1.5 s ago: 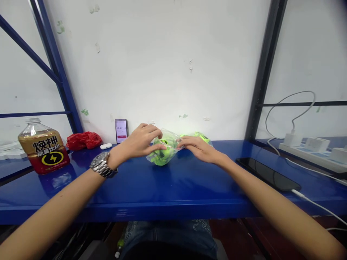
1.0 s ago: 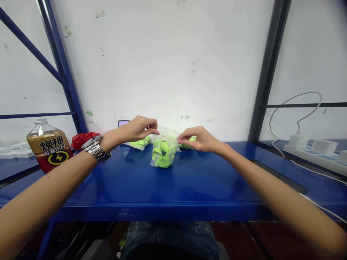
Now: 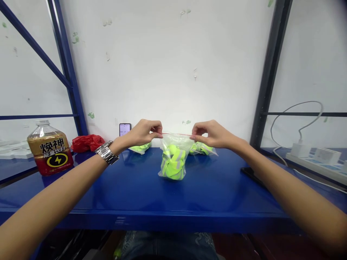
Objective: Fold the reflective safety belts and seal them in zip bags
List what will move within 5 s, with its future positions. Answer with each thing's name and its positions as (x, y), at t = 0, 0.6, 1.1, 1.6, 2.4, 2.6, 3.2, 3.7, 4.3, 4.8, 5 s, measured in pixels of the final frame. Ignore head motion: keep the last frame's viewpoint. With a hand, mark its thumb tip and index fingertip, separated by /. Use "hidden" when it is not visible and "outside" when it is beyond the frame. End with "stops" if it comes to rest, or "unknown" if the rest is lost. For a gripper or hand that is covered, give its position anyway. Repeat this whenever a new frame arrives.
left hand: (164, 135)/(160, 135) (163, 138)/(164, 132) (164, 138)/(164, 131) (167, 140)/(164, 141) (165, 141)/(163, 142) (166, 141)/(163, 142) (165, 141)/(163, 142) (165, 141)/(163, 142) (164, 141)/(162, 141) (159, 141)/(160, 143) (159, 141)/(161, 143)
right hand: (191, 139)/(194, 139) (196, 141)/(195, 133) (194, 143)/(192, 137) (187, 142)/(187, 143) stops

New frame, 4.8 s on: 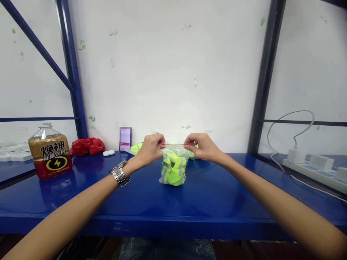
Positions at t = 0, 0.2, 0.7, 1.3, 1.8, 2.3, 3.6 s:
zip bag packed with a folded neon belt: (174, 166) (174, 166) (173, 168) (172, 169) (173, 170) (173, 170) (174, 182)
left hand: (160, 146)/(162, 148) (161, 146)/(162, 148) (167, 147)/(167, 148) (169, 150)/(169, 150) (171, 151)/(172, 151) (174, 151)/(174, 152) (167, 197)/(180, 182)
right hand: (188, 147)/(186, 149) (190, 147)/(187, 149) (183, 148)/(183, 148) (180, 149)/(180, 150) stops

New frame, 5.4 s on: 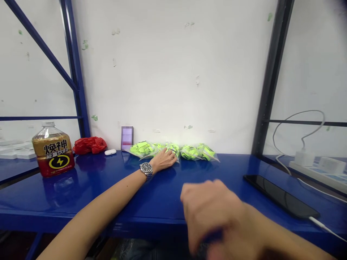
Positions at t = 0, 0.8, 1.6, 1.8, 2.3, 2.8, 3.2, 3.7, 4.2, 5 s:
clear zip bag: (173, 150) (175, 155) (175, 156) (175, 156) (175, 156) (180, 160) (182, 164) (184, 162) (179, 165) (178, 162)
neon reflective belt with black buckle: (172, 149) (174, 154) (174, 155) (174, 155) (175, 155) (180, 159) (180, 160) (181, 159) (177, 163) (176, 160)
left hand: (172, 159)/(173, 159) (184, 164)/(181, 168) (183, 167)/(181, 171) (183, 167)/(182, 169) (181, 171)/(180, 170) (170, 157)/(168, 158) (174, 156)/(172, 160) (169, 152)/(173, 156) (162, 151)/(163, 156) (161, 147)/(163, 151)
right hand: outside (182, 161)/(185, 172) (182, 164)/(185, 175) (182, 165)/(184, 175) (185, 169)/(187, 175) (190, 162)/(197, 170) (187, 159)/(187, 162) unknown

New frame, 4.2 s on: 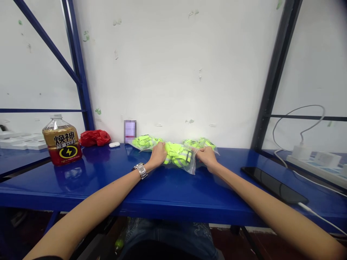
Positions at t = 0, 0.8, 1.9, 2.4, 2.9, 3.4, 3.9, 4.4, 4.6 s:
clear zip bag: (181, 157) (180, 153) (153, 142) (148, 135) (161, 125) (189, 136) stops
neon reflective belt with black buckle: (178, 155) (177, 152) (182, 151) (193, 154) (191, 156) (194, 159) (200, 163) (175, 156) (170, 145)
left hand: (164, 144)/(165, 148) (164, 139)/(165, 144) (140, 129)/(138, 130) (127, 125)/(125, 126) (141, 115)/(141, 112) (168, 125)/(166, 123) (185, 161)/(183, 154) (160, 138)/(158, 137) (156, 126)/(154, 126)
right hand: (192, 148)/(200, 156) (186, 148)/(192, 156) (199, 149)/(206, 150) (215, 148)/(216, 145) (189, 160)/(203, 161) (192, 160)/(206, 163) (197, 156)/(207, 159) (198, 145)/(201, 150) (183, 146)/(183, 149)

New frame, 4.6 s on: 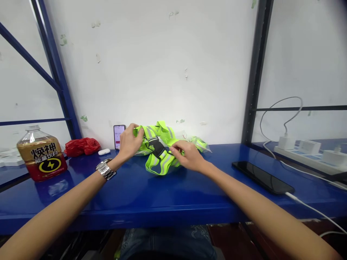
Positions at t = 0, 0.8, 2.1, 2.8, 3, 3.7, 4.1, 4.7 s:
neon reflective belt with black buckle: (159, 148) (160, 146) (163, 126) (159, 152) (159, 154) (161, 150) stops
right hand: (172, 148)/(172, 151) (167, 135)/(161, 127) (144, 70)/(156, 77) (172, 157)/(167, 146) (170, 176)/(166, 167) (170, 174)/(170, 164) (174, 173)/(169, 162) (173, 167)/(171, 162)

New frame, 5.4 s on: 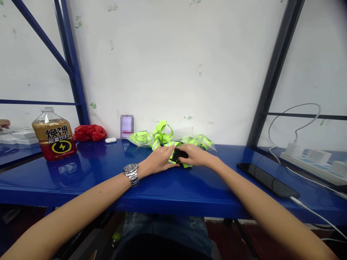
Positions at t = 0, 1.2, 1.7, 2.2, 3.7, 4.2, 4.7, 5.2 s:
left hand: (180, 165)/(177, 151) (174, 154)/(170, 140) (170, 150)/(164, 138) (173, 154)/(168, 140) (174, 157)/(170, 142) (174, 159)/(170, 143) (175, 161)/(172, 146) (175, 162)/(172, 147)
right hand: (180, 159)/(175, 154) (184, 155)/(181, 141) (192, 150)/(192, 140) (185, 156)/(183, 143) (184, 158)/(180, 146) (183, 159)/(180, 137) (181, 162)/(178, 138) (181, 162)/(175, 143)

